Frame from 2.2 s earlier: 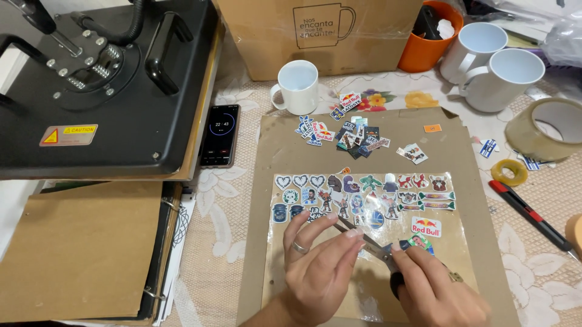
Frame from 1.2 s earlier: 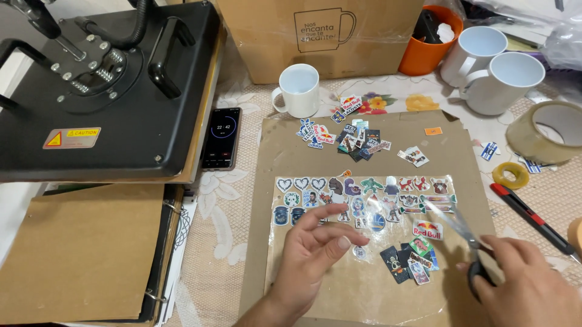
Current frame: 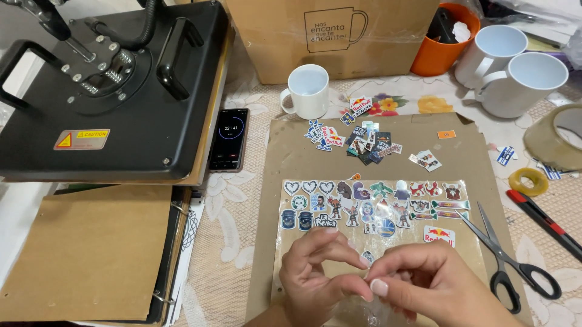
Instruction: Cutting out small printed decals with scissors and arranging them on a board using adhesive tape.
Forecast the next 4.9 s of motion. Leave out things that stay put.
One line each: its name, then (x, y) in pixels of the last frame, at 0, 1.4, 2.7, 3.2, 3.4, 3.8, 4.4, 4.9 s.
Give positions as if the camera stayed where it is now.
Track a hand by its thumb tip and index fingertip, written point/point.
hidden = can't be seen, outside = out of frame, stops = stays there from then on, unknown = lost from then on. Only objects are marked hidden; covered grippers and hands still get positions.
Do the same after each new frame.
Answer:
piece of clear tape: (371, 295) (352, 209) (270, 160) (256, 158) (256, 160) (263, 162) (274, 165) (346, 238)
narrow strip of clear tape: hidden hidden (271, 156) (255, 154) (255, 155) (280, 144) (283, 154) (283, 154)
left hand: (369, 294)/(331, 232) (344, 238)/(323, 193) (270, 190)/(232, 153) (267, 195)/(229, 158) (267, 195)/(228, 157) (260, 193)/(222, 160) (269, 185)/(271, 169) (319, 234)/(343, 222)
right hand: (375, 284)/(370, 290) (362, 212)/(352, 207) (275, 155)/(275, 159) (264, 157)/(257, 155) (267, 159)/(262, 155) (282, 147)/(287, 148) (283, 149)/(281, 146) (354, 235)/(350, 223)

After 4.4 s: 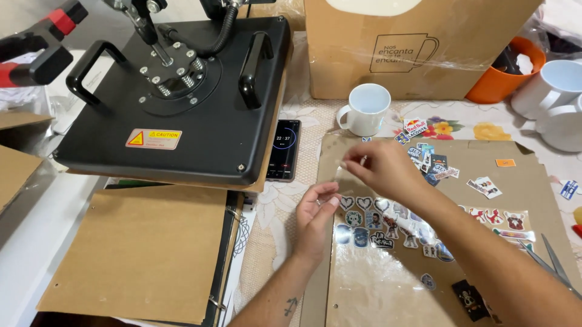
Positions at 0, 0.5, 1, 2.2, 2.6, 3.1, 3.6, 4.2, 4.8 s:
piece of clear tape: (340, 180) (453, 263) (526, 288) (514, 250) (526, 250) (532, 255) (521, 249) (524, 251) (529, 247)
left hand: (337, 200)/(337, 184) (429, 257)/(467, 248) (547, 306)/(509, 241) (546, 273)/(542, 260) (548, 273)/(539, 255) (552, 275)/(542, 258) (540, 259)/(542, 251) (517, 254)/(512, 249) (533, 256)/(527, 249)
right hand: (350, 165)/(346, 162) (454, 260)/(446, 247) (533, 284)/(522, 268) (523, 261)/(502, 258) (541, 260)/(523, 240) (542, 259)/(531, 271) (526, 255)/(511, 262) (544, 266)/(546, 258) (545, 260)/(542, 247)

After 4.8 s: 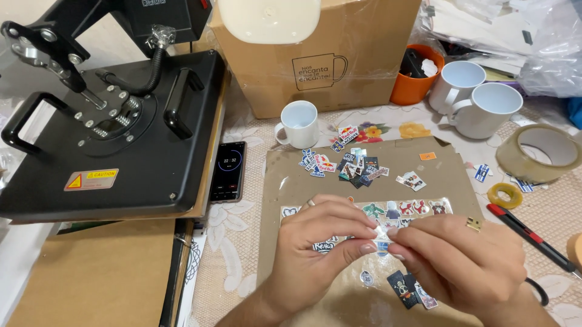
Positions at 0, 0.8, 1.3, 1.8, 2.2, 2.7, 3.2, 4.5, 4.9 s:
black-handled scissors: (537, 290) (537, 290) (537, 290) (490, 268) (525, 271) (427, 283) (420, 266) (508, 251) (492, 253)
piece of clear tape: (382, 237) (377, 233) (378, 230) (391, 234) (390, 232) (401, 243) (401, 239) (369, 216) (327, 247)
left hand: (377, 245)/(376, 239) (369, 232)/(372, 227) (367, 228)/(372, 226) (380, 235)/(382, 229) (378, 230)/(382, 226) (393, 244)/(400, 238) (391, 237)/(401, 234) (353, 223)/(352, 209) (315, 255)/(311, 228)
right hand: (397, 246)/(399, 235) (389, 239)/(391, 228) (496, 257)/(498, 232) (502, 307)/(494, 261) (531, 296)/(528, 259) (401, 311)/(409, 280) (395, 284)/(403, 270) (503, 276)/(519, 245) (372, 288)/(362, 280)

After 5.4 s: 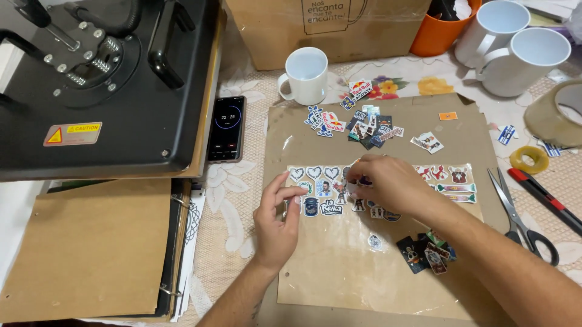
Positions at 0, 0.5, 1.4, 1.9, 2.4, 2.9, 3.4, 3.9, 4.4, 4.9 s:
piece of clear tape: hidden hidden (335, 209) (334, 208) (328, 207) (343, 208) (346, 212) (348, 212) stops
small black-and-white decal: hidden hidden (339, 202) (336, 202) (330, 206) (344, 207) (346, 212) (347, 213) stops
left hand: (295, 200)/(288, 174) (302, 204)/(294, 178) (320, 223)/(312, 182) (323, 224)/(316, 185) (323, 216)/(305, 187) (334, 222)/(320, 186) (333, 228)/(329, 191) (334, 230)/(337, 194) (329, 228)/(345, 199) (334, 219)/(339, 197)
right hand: (356, 193)/(353, 180) (354, 189)/(360, 187) (354, 213)/(346, 208) (347, 223)/(344, 215) (348, 206)/(352, 190) (349, 207)/(357, 217) (351, 209)/(363, 212) (350, 207)/(355, 210) (351, 207)/(356, 203) (464, 221)/(469, 219)

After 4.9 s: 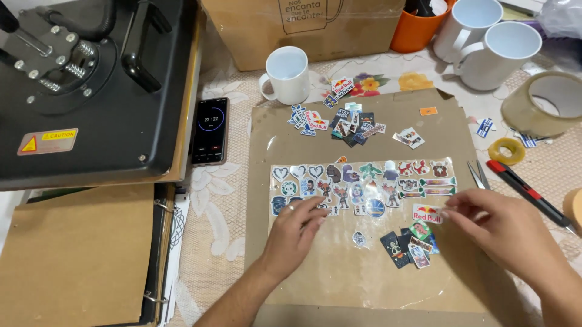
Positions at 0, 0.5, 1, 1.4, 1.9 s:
black-handled scissors: (481, 182) (522, 236) outside (438, 309) (429, 283)
left hand: (320, 220)/(323, 199) (300, 210)/(309, 202) (350, 246)/(357, 240) (374, 262)/(381, 257) (369, 248)/(377, 246)
right hand: (447, 217)/(451, 215) (502, 250)/(509, 223) (423, 324)/(427, 280) (377, 308)/(383, 282) (382, 284)/(383, 270)

